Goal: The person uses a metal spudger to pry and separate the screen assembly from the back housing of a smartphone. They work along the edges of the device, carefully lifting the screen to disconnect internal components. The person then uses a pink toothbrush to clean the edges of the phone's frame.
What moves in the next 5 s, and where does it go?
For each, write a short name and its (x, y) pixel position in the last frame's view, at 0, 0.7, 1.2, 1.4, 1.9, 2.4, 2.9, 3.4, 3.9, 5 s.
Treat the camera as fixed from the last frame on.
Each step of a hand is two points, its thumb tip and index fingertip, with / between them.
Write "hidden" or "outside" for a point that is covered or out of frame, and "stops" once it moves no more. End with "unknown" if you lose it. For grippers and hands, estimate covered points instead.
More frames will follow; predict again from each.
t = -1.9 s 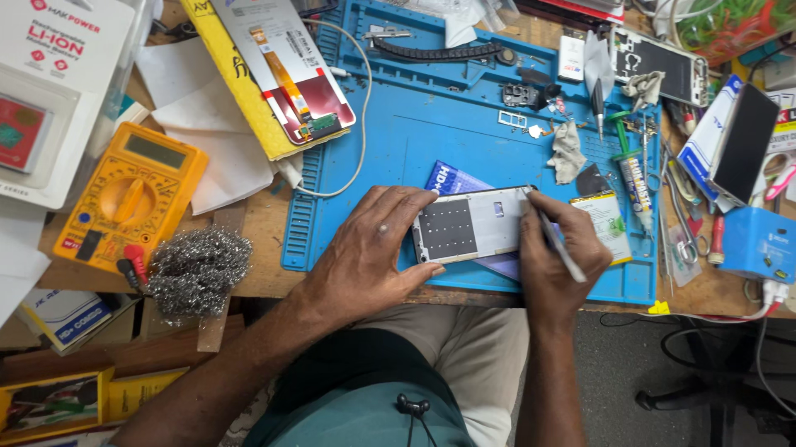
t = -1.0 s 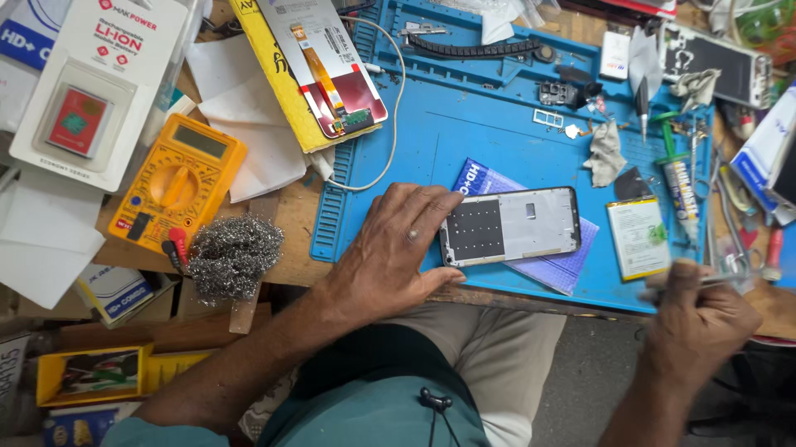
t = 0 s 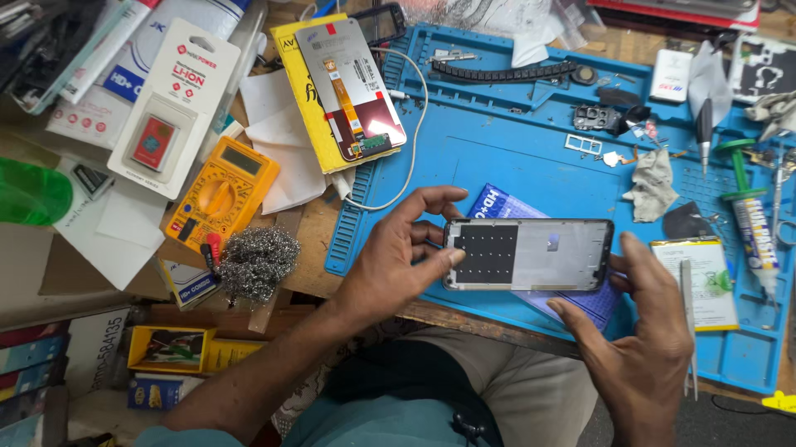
smartphone frame with silver and black plate: (527, 255) (559, 302) (579, 292) (568, 300) (554, 333) (517, 305) (502, 296) (497, 298) stops
metal tweezers used as a spudger: (689, 325) (689, 325) (689, 325) (689, 325) (681, 325) (673, 324) (772, 344) (581, 255) (561, 249) (564, 249)
left hand: (460, 256)/(466, 194) (496, 260)/(516, 226) (506, 278)/(523, 280) (515, 285)/(536, 282) (533, 276)/(542, 249) (498, 254)/(507, 227) (487, 246)/(500, 220) (477, 240)/(491, 215) stops
right hand: (556, 300)/(632, 234) (608, 312)/(678, 255) (586, 311)/(599, 296) (563, 308)/(573, 299) (580, 283)/(586, 239) (682, 342)/(697, 326) (730, 345)/(794, 324) (523, 238)/(531, 216) (510, 231)/(518, 212) (513, 232)/(519, 215)

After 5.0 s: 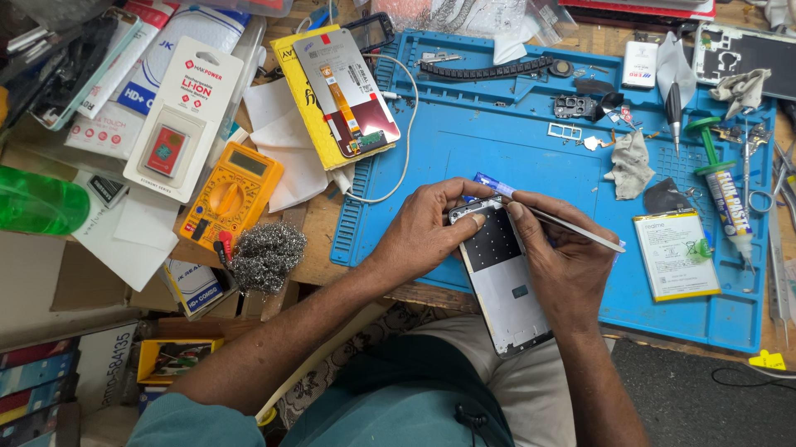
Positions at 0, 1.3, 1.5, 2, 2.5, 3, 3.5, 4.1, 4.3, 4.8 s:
smartphone frame with silver and black plate: (502, 276) (495, 264) (495, 264) (495, 268) (505, 265) (513, 290) (499, 278) stops
metal tweezers used as a spudger: (566, 225) (529, 241) (526, 242) (513, 248) (562, 241) (694, 263) (628, 257) (617, 278) (609, 280) (624, 239)
left hand: (480, 218)/(492, 196) (470, 222)/(495, 186) (469, 223)/(494, 187) (471, 226)/(493, 191) (469, 238)/(495, 188) (531, 232)/(549, 206) (532, 238)/(548, 210) stops
right hand: (516, 211)/(520, 195) (487, 221)/(493, 199) (487, 223)/(493, 200) (470, 232)/(471, 211) (515, 226)/(516, 204) (634, 230)/(632, 207) (575, 238)/(583, 217) (577, 247)/(583, 231) (569, 248)/(574, 231) (565, 230)/(576, 221)

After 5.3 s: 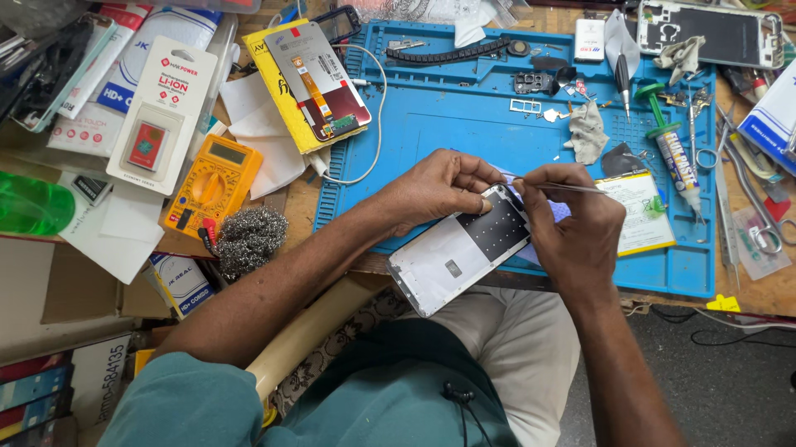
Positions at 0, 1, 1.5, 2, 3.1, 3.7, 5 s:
smartphone frame with silver and black plate: (461, 251) (463, 250) (463, 248) (468, 247) (472, 237) (462, 242) (473, 221)
metal tweezers used as a spudger: (556, 186) (544, 205) (550, 196) (550, 192) (542, 196) (512, 216) (445, 264)
left hand: (484, 207)/(503, 185) (484, 206)/(504, 182) (482, 205)/(502, 182) (479, 216)/(504, 176) (475, 157)/(497, 166) (480, 167)/(485, 168) (479, 157)/(486, 158)
right hand: (521, 180)/(533, 175) (507, 191)/(519, 190) (505, 189)/(514, 186) (510, 182)/(517, 177) (507, 190)/(510, 184) (477, 212)/(478, 204) (418, 273)/(418, 263)

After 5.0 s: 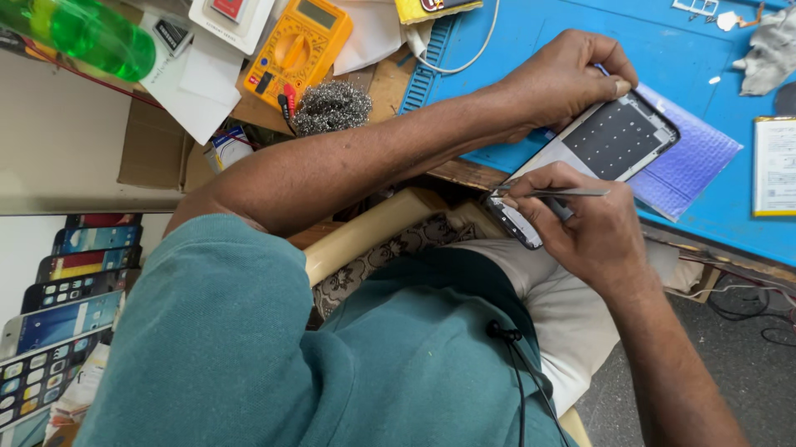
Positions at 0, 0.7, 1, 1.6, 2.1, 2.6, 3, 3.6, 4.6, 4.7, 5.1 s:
smartphone frame with silver and black plate: (581, 165) (584, 161) (604, 142) (618, 83) (604, 92) (601, 100) (615, 81) (630, 98) (629, 107) (629, 108) (615, 114)
metal tweezers used as a spudger: (556, 192) (646, 175) (779, 172) (734, 224) (670, 185) (683, 178) (765, 232) (765, 206) (738, 198) (733, 197) (744, 188)
left hand: (626, 86)/(631, 91) (625, 76)/(630, 78) (625, 42)/(636, 39) (593, 34)/outside (584, 56)/(589, 1) (575, 62)/(583, 16) (564, 75)/(554, 27) (579, 121)/(609, 57) (587, 137)/(620, 68) (587, 137)/(621, 71) (576, 140)/(602, 78)
right hand: (518, 196)/(523, 184) (582, 197)/(599, 164) outside (667, 203)/(680, 197) (616, 188)/(629, 176) (647, 177)/(654, 170) (709, 198)/(737, 187) (720, 171)/(744, 155) (706, 159)/(727, 146) (707, 158)/(728, 145) (710, 156)/(733, 140)

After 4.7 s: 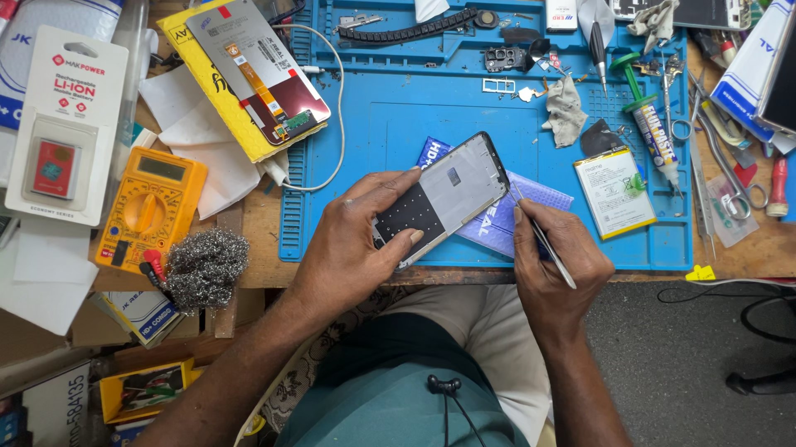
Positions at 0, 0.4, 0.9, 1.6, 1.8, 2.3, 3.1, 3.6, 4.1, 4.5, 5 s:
smartphone frame with silver and black plate: (438, 201) (433, 201) (432, 199) (445, 204) (449, 207) (453, 208) (480, 222) (475, 225) (506, 221) (502, 223) (519, 215)
metal tweezers used as a spudger: (547, 246) (550, 238) (555, 236) (582, 209) (569, 209) (564, 210) (587, 207) (600, 206) (619, 229) stops
pink toothbrush: hidden hidden hidden hidden hidden hidden outside outside outside outside (720, 176)
left hand: (416, 236)/(418, 170) (410, 234)/(411, 171) (409, 233)/(407, 170) (422, 243)/(435, 193) (428, 244)/(442, 200) (432, 247)/(449, 197) (454, 260)/(470, 177) (454, 251)/(468, 175) (488, 223)/(501, 173) (472, 226)/(494, 173) (452, 260)/(450, 167)
right hand: (520, 212)/(529, 199) (520, 213)/(530, 196) (523, 208)/(532, 194) (539, 188)/(544, 176) (528, 188)/(534, 177) (532, 182)/(538, 170) (553, 191)/(549, 188) (638, 176)/(643, 186) outside outside (748, 135)/(780, 108)

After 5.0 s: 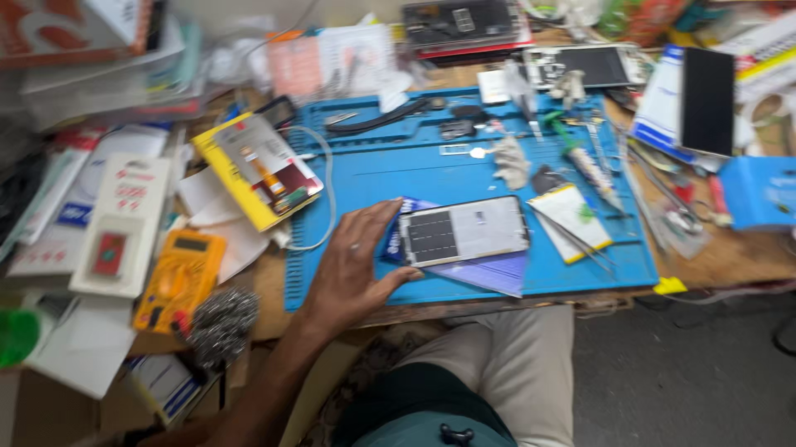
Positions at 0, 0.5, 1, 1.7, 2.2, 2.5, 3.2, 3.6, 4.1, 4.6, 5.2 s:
smartphone frame with silver and black plate: (464, 231) (450, 241) (457, 249) (458, 243) (457, 245) (459, 244) (465, 233) (459, 239) (452, 239) (458, 242) (464, 238)
pink toothbrush: (624, 183) (435, 246) (487, 238) (455, 268) (519, 257) (540, 256) (450, 314) (536, 281) (455, 273) (466, 267) (632, 198)
left hand: (418, 278)/(401, 200) (407, 293)/(365, 193) (426, 273)/(397, 178) (418, 284)/(398, 214) (417, 285)/(410, 232) (419, 286)/(412, 233) (413, 286)/(415, 226) (416, 286)/(413, 230) (411, 288)/(396, 210) (414, 289)/(404, 207) (419, 292)/(418, 226)
right hand: (648, 151)/(663, 128) (472, 285)/(454, 250) (509, 277)/(506, 241) (483, 313)/(470, 274) (530, 308)/(524, 267) (560, 310)/(554, 271) (494, 374)/(472, 332) (553, 333)/(545, 291) (479, 311)/(464, 275) (497, 313)/(479, 275) (641, 231)/(647, 197)

